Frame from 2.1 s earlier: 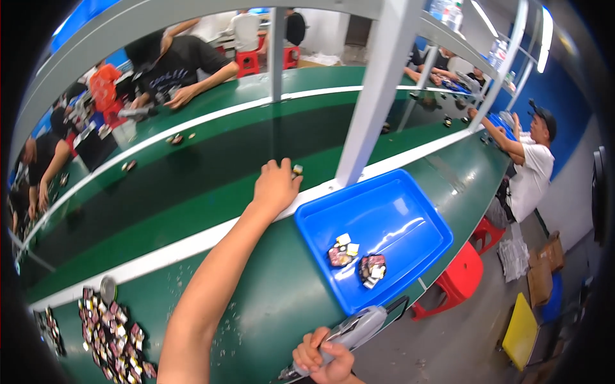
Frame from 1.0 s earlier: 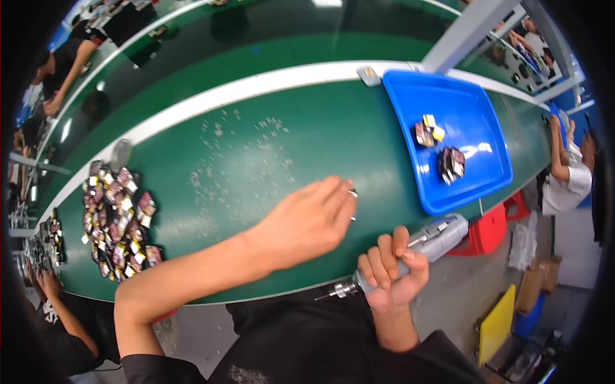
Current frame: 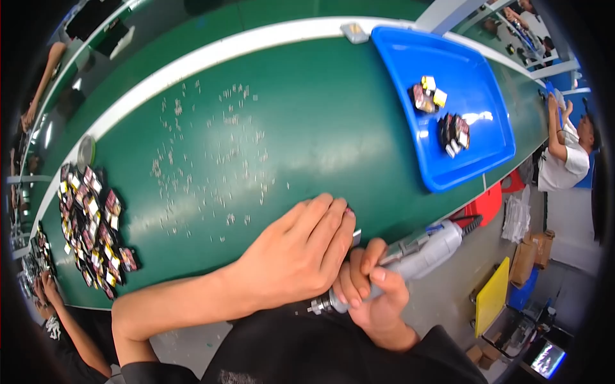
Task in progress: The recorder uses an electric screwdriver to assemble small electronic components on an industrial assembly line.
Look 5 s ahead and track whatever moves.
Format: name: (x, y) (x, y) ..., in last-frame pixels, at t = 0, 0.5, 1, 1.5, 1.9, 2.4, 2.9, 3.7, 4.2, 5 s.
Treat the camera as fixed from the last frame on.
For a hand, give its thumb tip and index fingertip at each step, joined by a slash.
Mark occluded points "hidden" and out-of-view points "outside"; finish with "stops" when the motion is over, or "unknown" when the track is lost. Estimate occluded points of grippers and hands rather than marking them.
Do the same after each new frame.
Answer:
grey electric screwdriver: (402, 261) (425, 235) (429, 237) (421, 238) (419, 243) (425, 240) (423, 239) (425, 242) (422, 249) (392, 273)
black electronic module with red board and battery: (350, 221) (345, 26) (349, 42) (302, 136) (315, 104) (350, 113) (318, 118) (321, 117) (321, 193) (332, 240)
small grey square cover plate: (355, 33) (355, 33) (364, 36) (325, 108) (325, 108) (337, 118) (322, 123) (318, 122) (319, 198) (328, 251)
left hand: (328, 240)/(344, 209) (353, 35)/(350, 14) (347, 55)/(352, 31) (300, 153)/(316, 111) (319, 123)/(318, 88) (348, 132)/(357, 99) (318, 144)/(335, 105) (318, 135)/(328, 108) (315, 214)/(334, 170) (323, 271)/(338, 233)
right hand: (382, 271)/(371, 269) (404, 247)/(394, 248) (404, 259)/(393, 258) (407, 249)/(396, 250) (407, 251)/(397, 251) (407, 253)/(400, 253) (409, 253)/(399, 254) (412, 253)/(403, 255) (412, 259)/(403, 260) (364, 283)/(356, 272)

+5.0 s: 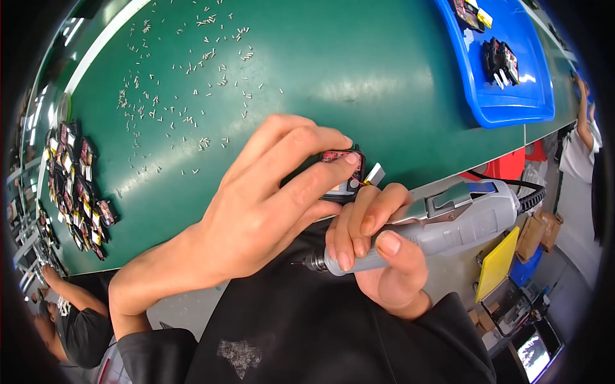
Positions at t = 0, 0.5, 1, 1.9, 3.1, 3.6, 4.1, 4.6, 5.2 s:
grey electric screwdriver: (428, 228) (436, 217) (430, 244) (421, 236) (476, 202) (464, 181) (436, 192) (429, 182) (457, 147)
black electronic module with red board and battery: (343, 173) (338, 174) (345, 186) (351, 182) (350, 186) (354, 182) (356, 184) (350, 179) (48, 206)
left hand: (331, 215)/(352, 162) (323, 212)/(346, 161) (310, 191)/(331, 164) (306, 201)/(333, 168) (319, 205)/(334, 168) (321, 203)/(332, 168) (316, 205)/(328, 174) (307, 214)/(319, 181) (59, 209)/(48, 203)
right hand: (386, 240)/(375, 222) (398, 231)/(379, 221) (355, 264)/(353, 247) (364, 253)/(364, 234) (564, 258)/(554, 225) (562, 220)/(546, 188) (543, 212)/(513, 202) (515, 207)/(503, 171) (469, 126)/(458, 124)

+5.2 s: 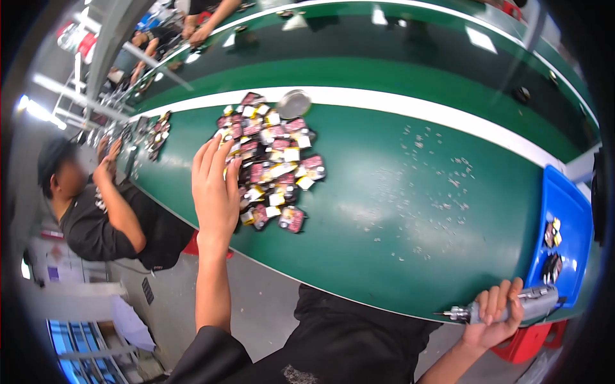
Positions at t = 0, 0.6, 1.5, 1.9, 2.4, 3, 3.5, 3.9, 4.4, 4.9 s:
grey electric screwdriver: (509, 307) (507, 313) (505, 311) (504, 313) (489, 327) (485, 330) (494, 322) (507, 310) (505, 307) (509, 310)
black electronic module with red board and battery: hidden hidden hidden hidden hidden hidden hidden (505, 89) (469, 67) (517, 192)
tiny silver screw: hidden hidden hidden hidden (415, 309) (417, 313) (430, 314) hidden hidden hidden
left hand: (237, 161)/(232, 145) (365, 178)/(368, 172) (367, 165)/(367, 162) (356, 176)/(353, 176) (407, 300)/(409, 301) (414, 308)/(414, 313) (424, 312)/(427, 306) (437, 229)/(451, 202) (469, 83)/(458, 64) (481, 189)/(503, 172)
right hand: (519, 299)/(515, 297) (515, 307)/(512, 305) (515, 306)/(511, 304) (516, 307)/(512, 303) (527, 329)/(526, 321) (525, 334)/(526, 325) (528, 319)/(527, 313) (523, 304)/(517, 297) (510, 303)/(499, 304) (513, 309)/(504, 309)

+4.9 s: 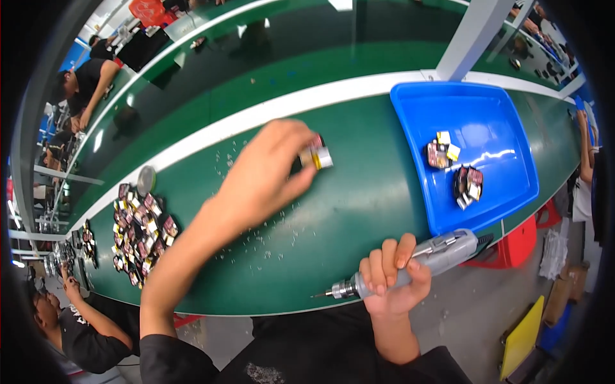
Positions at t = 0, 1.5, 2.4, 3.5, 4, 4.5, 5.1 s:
grey electric screwdriver: (411, 264) (409, 308) (389, 273) (350, 278) (423, 257) (400, 265) (403, 270)
black electronic module with red board and battery: (313, 154) (318, 281) (318, 278) (308, 290) (106, 246) hidden hidden
left hand: (303, 165)/(313, 135) (320, 296)/(326, 277) (321, 295)/(328, 278) (318, 304)/(326, 279) (130, 248)/(120, 238) (197, 233)/(193, 220) (205, 246)/(202, 244)
right hand: (416, 261)/(403, 265) (440, 315)/(433, 313) (419, 270)/(416, 269) (373, 299)/(386, 285) (435, 244)/(438, 246) (410, 255)/(406, 259) (411, 258)/(406, 261)

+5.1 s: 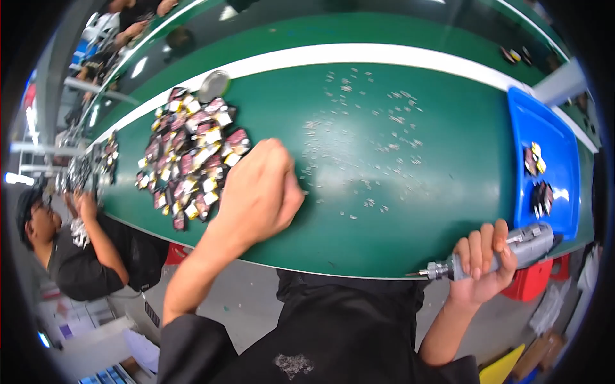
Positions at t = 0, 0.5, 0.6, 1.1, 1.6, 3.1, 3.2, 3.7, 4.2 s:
grey electric screwdriver: (495, 252) (497, 263) (495, 271) (477, 279) (477, 277) (500, 245) (497, 248) (486, 280) (481, 288)
black electronic module with red board and battery: hidden hidden hidden hidden hidden (480, 52) (481, 96) (450, 236) (451, 243)
tiny silver screw: hidden (359, 245) (367, 261) (372, 276) (386, 274) hidden hidden hidden hidden
left hand: (280, 174)/(281, 170) (347, 247)/(349, 243) (358, 259)/(357, 255) (365, 272)/(375, 277) (379, 268)/(379, 267) (470, 59)/(480, 46) (470, 102)/(489, 89) (427, 245)/(445, 223) (421, 256)/(444, 237)
right hand: (506, 242)/(499, 245) (526, 253)/(519, 253) (535, 265)/(528, 263) (524, 287)/(523, 276) (521, 286)/(519, 276) (484, 242)/(482, 236) (482, 246)/(480, 240) (479, 285)/(472, 283) (459, 284)/(453, 278)

